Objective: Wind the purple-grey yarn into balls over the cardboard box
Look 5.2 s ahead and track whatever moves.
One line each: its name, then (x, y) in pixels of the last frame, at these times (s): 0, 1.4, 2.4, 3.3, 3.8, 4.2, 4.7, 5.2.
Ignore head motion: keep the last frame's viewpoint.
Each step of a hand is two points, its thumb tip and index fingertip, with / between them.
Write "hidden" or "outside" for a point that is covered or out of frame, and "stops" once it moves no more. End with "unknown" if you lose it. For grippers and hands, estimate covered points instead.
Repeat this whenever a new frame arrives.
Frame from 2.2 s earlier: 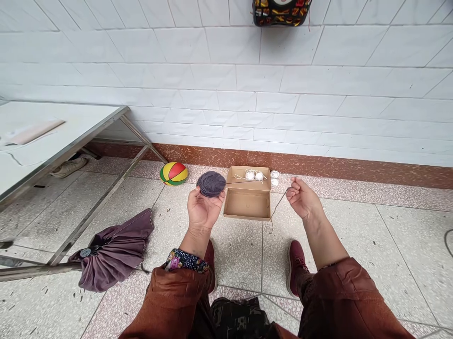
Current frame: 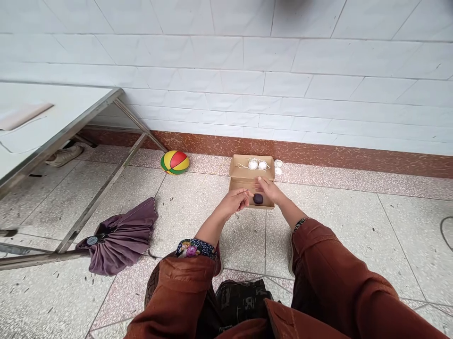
small purple-grey yarn bundle: hidden hidden hidden hidden (266, 222) (260, 203) (239, 190) (268, 207)
left hand: (250, 191)/(252, 196) (233, 215)/(240, 210) (272, 243)/(276, 228) (266, 243)/(270, 226) (273, 228)/(279, 213) (265, 210)/(272, 192) (240, 191)/(239, 172) (270, 215)/(274, 197)
right hand: (257, 178)/(254, 180) (246, 229)/(244, 232) (274, 248)/(266, 244) (253, 224)/(257, 223) (261, 206)/(262, 205) (260, 189)/(259, 194) (253, 211)/(252, 216) (276, 195)/(272, 199)

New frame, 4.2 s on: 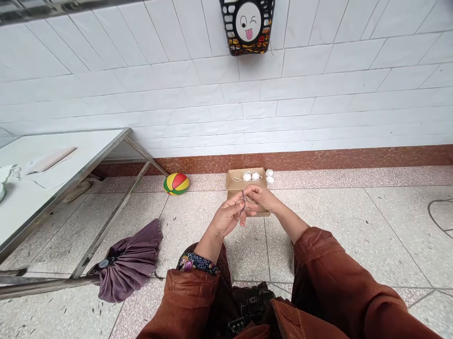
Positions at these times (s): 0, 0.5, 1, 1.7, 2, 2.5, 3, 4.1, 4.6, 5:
small purple-grey yarn bundle: (243, 201) (227, 194) (250, 203) (229, 195) (235, 197) (251, 210) (229, 194) (238, 199) (249, 205) (245, 195)
left hand: (244, 203)/(251, 190) (226, 192)/(226, 180) (252, 209)/(256, 196) (227, 193)/(228, 181) (235, 196)/(236, 184) (252, 213)/(260, 200) (228, 192)/(227, 181) (236, 197)/(237, 183) (252, 207)/(257, 195) (243, 194)/(251, 181)
right hand: (244, 190)/(244, 196) (241, 209)/(241, 214) (253, 192)/(253, 196) (243, 208)/(246, 214) (244, 210)/(242, 213) (252, 193)/(253, 198) (246, 208)/(246, 213) unknown

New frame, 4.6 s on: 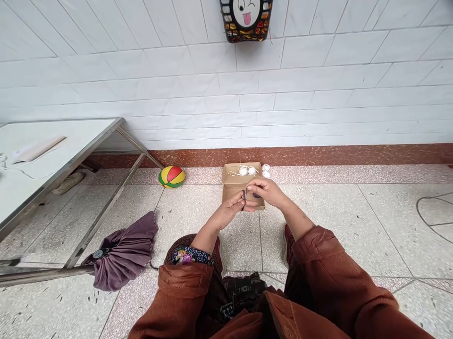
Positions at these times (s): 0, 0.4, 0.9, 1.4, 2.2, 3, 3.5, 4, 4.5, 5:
small purple-grey yarn bundle: (243, 199) (239, 189) (226, 170) (241, 178) (235, 173) (250, 187) (237, 172) (250, 186) (246, 185) (232, 169)
left hand: (246, 201)/(252, 189) (238, 188)/(245, 175) (223, 168)/(224, 157) (243, 177)/(249, 168) (232, 169)/(236, 159) (249, 183)/(260, 176) (234, 169)/(239, 159) (248, 181)/(261, 178) (242, 176)/(257, 173) (225, 164)/(231, 155)
right hand: (247, 188)/(246, 192) (245, 185)/(245, 190) (239, 188)/(240, 193) (245, 172)/(242, 174) (246, 184)/(247, 190) (253, 170)/(252, 175) (246, 185)/(246, 190) (254, 169)/(253, 173) (250, 173)/(251, 179) (243, 183)/(242, 188)

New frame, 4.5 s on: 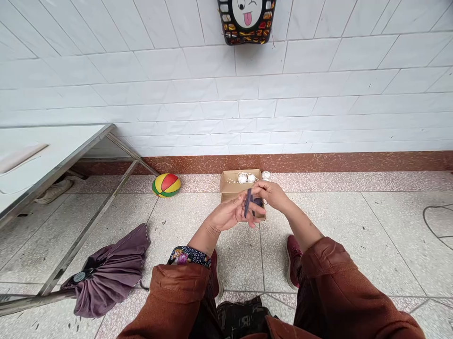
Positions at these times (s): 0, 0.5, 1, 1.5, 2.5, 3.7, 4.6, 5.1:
small purple-grey yarn bundle: (247, 202) (231, 184) (252, 204) (230, 185) (246, 200) (250, 208) (246, 203) (246, 204)
left hand: (243, 194)/(259, 189) (224, 179)/(230, 168) (249, 198)/(264, 193) (220, 178)/(231, 168) (242, 192)/(257, 188) (244, 197)/(264, 198) (242, 197)/(257, 195) (226, 188)/(255, 189)
right hand: (252, 188)/(253, 194) (243, 201)/(243, 205) (256, 183)/(256, 187) (245, 200)/(247, 206) (249, 194)/(249, 199) (254, 185)/(256, 190) (252, 188)/(253, 193) (249, 191)/(247, 195)

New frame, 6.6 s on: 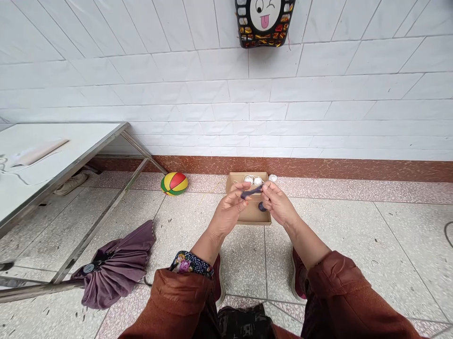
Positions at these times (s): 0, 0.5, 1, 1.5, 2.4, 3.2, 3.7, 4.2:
small purple-grey yarn bundle: (252, 191) (250, 184) (252, 192) (252, 191) (242, 195) (248, 208) (251, 201) (248, 199)
left hand: (249, 201)/(251, 200) (242, 197)/(243, 182) (247, 199)/(247, 200) (240, 197)/(243, 197) (243, 190)/(236, 186) (252, 208)/(247, 191) (250, 201)/(248, 201) (248, 201)/(245, 200)
right hand: (263, 186)/(264, 192) (260, 186)/(261, 191) (262, 184)/(264, 191) (260, 186)/(264, 193) (248, 202)/(250, 204) (247, 213)/(244, 209) (248, 204)/(249, 202) (247, 199)/(249, 201)

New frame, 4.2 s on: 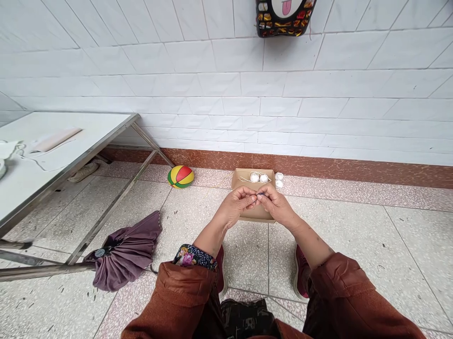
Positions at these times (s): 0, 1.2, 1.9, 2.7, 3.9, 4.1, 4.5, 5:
small purple-grey yarn bundle: (258, 195) (253, 188) (254, 191) (258, 194) (250, 191) (251, 195) (265, 205) (251, 194)
left hand: (258, 197)/(255, 196) (251, 191)/(249, 190) (252, 195)/(250, 193) (258, 197)/(253, 194) (252, 195)/(248, 191) (253, 199)/(250, 195) (266, 209)/(261, 203) (249, 197)/(247, 194)
right hand: (258, 196)/(259, 198) (258, 191)/(256, 191) (259, 196)/(256, 200) (260, 197)/(257, 201) (254, 204)/(249, 204) (260, 197)/(254, 197) (263, 189)/(257, 196) (257, 203)/(250, 202)

